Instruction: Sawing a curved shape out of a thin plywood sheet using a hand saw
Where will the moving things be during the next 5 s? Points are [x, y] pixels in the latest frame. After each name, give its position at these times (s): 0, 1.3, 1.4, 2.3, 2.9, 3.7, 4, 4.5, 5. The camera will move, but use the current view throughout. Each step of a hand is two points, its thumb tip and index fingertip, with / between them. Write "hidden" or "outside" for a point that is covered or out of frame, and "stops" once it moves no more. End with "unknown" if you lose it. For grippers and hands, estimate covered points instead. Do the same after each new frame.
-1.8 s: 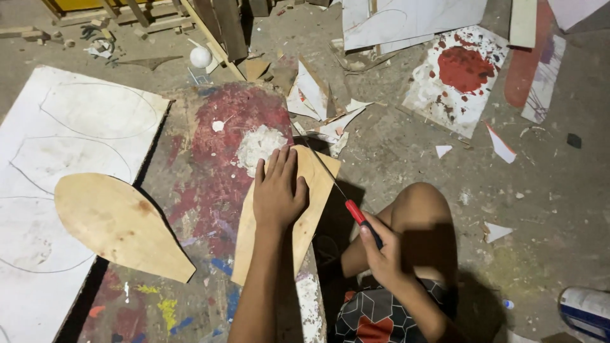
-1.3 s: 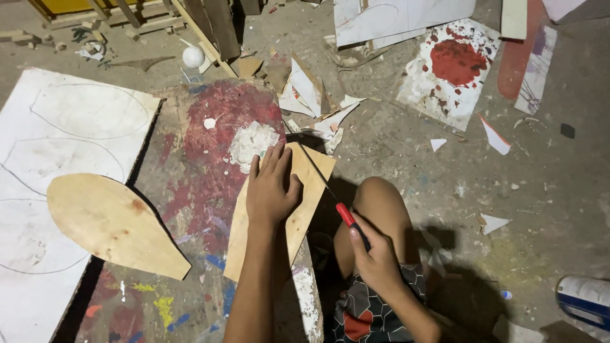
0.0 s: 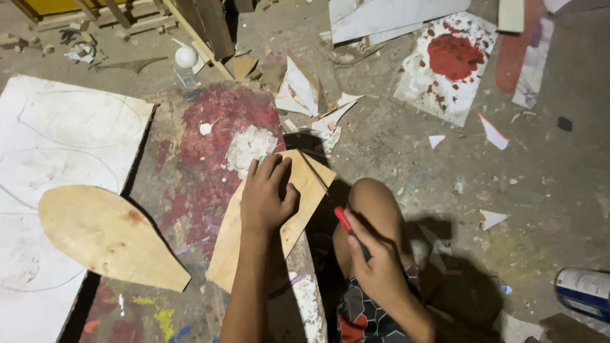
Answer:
hand saw with red and black handle: [337, 210] [343, 217] [342, 217] [340, 211] [341, 211] [331, 197] [327, 194] [325, 183] [329, 173]
right hand: [350, 239]/[346, 209] [358, 247]/[352, 219] [357, 246]/[349, 219] [354, 240]/[347, 213] [356, 239]/[348, 211] [342, 221]/[336, 195] [338, 218]/[333, 193] [338, 207]/[330, 184] [341, 197]/[336, 174]

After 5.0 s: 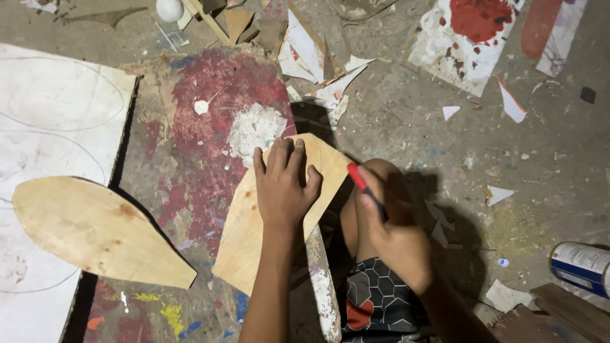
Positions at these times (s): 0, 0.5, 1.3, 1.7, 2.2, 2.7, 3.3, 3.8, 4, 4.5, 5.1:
hand saw with red and black handle: [352, 168] [348, 181] [374, 218] [372, 216] [373, 219] [379, 221] [382, 224] [378, 220] [378, 218] [379, 208] [369, 228]
left hand: [309, 168]/[301, 144] [309, 167]/[301, 145] [298, 172]/[301, 143] [299, 170]/[301, 143] [300, 170]/[302, 141] [300, 173]/[304, 146] [300, 169]/[305, 148] [299, 170]/[300, 145] [298, 169]/[300, 144] [301, 175]/[300, 149] [305, 169]/[301, 147]
right hand: [366, 198]/[360, 169] [366, 210]/[357, 183] [393, 247]/[385, 224] [391, 249]/[383, 221] [390, 251]/[382, 219] [393, 255]/[385, 219] [394, 257]/[385, 221] [392, 258]/[386, 221] [396, 250]/[384, 216] [389, 254]/[385, 210] [383, 262]/[377, 229]

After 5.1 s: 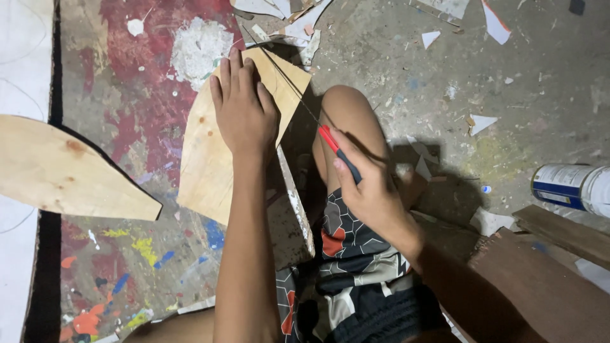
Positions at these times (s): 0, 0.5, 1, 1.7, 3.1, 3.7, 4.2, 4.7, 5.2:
hand saw with red and black handle: [321, 128] [325, 124] [325, 129] [309, 107] [315, 112] [300, 85] [289, 68] [288, 63] [284, 59]
right hand: [339, 161]/[330, 128] [341, 157]/[334, 127] [340, 161]/[331, 127] [323, 136]/[313, 102] [329, 142]/[322, 115] [314, 116]/[311, 86] [302, 90]/[293, 68] [300, 86]/[294, 61] [293, 88]/[286, 58]

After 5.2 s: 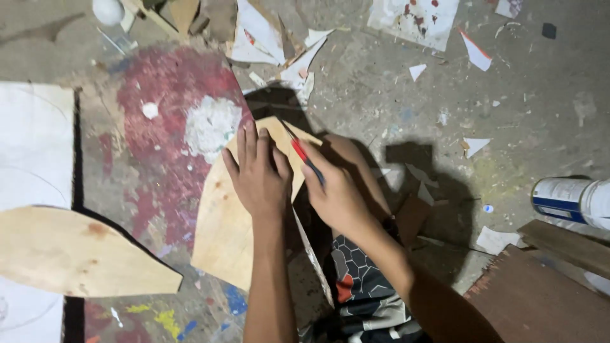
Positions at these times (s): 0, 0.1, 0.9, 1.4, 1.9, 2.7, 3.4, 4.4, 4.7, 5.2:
hand saw with red and black handle: [295, 142] [318, 165] [407, 66] [364, 146] [332, 186] [331, 183] [337, 167] [335, 196] [337, 192] [328, 184]
left hand: [273, 148]/[264, 129] [276, 149]/[269, 129] [247, 152]/[209, 137] [255, 142]/[236, 128] [277, 147]/[265, 127] [270, 147]/[267, 131] [275, 154]/[267, 133] [278, 162]/[265, 133] stops
right hand: [304, 167]/[296, 140] [332, 195]/[320, 164] [394, 113]/[411, 86] [387, 179]/[374, 193] [355, 217]/[343, 186] [354, 214]/[342, 185] [359, 205]/[348, 171] [359, 234]/[347, 199] [362, 233]/[352, 224] [342, 206]/[334, 186]

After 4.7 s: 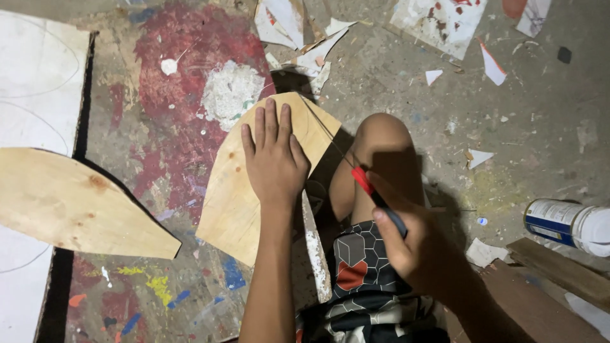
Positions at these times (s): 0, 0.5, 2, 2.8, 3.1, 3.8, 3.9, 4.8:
hand saw with red and black handle: [356, 171] [347, 163] [382, 174] [379, 175] [371, 160] [307, 61] [345, 75] [390, 184]
left hand: [292, 136]/[286, 106] [292, 135]/[287, 103] [285, 130]/[273, 100] [290, 131]/[280, 100] stops
right hand: [378, 214]/[366, 206] [359, 187]/[352, 166] [413, 222]/[402, 188] [414, 222]/[398, 182] [408, 204]/[390, 168] [324, 87]/[315, 66] [370, 118]/[362, 85] [423, 227]/[397, 188]

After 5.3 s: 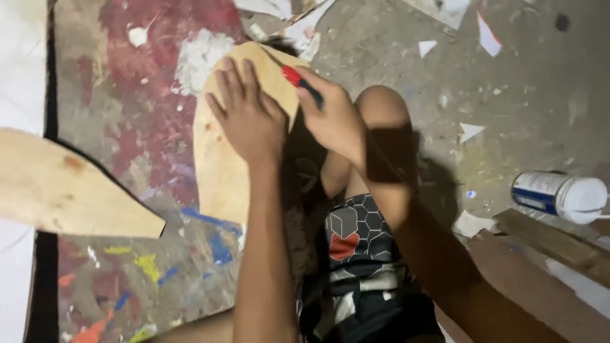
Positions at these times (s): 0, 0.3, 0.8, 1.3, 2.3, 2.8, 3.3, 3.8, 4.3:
hand saw with red and black handle: [286, 70] [295, 75] [284, 71] [259, 21] [361, 154] [354, 166] [354, 142] [323, 129] [298, 105]
partly cut plywood piece with angular corner: [243, 133] [240, 144] [241, 150] [243, 149] stops
left hand: [263, 91]/[249, 59] [271, 102]/[258, 67] [270, 107]/[261, 73] [268, 106]/[255, 73] stops
right hand: [298, 89]/[291, 68] [308, 92]/[296, 68] [295, 82]/[286, 65] [278, 63]/[268, 25] [396, 202]/[381, 162] [383, 211]/[373, 165] [385, 176]/[360, 143] [353, 156]/[333, 123] [312, 132]/[308, 101]

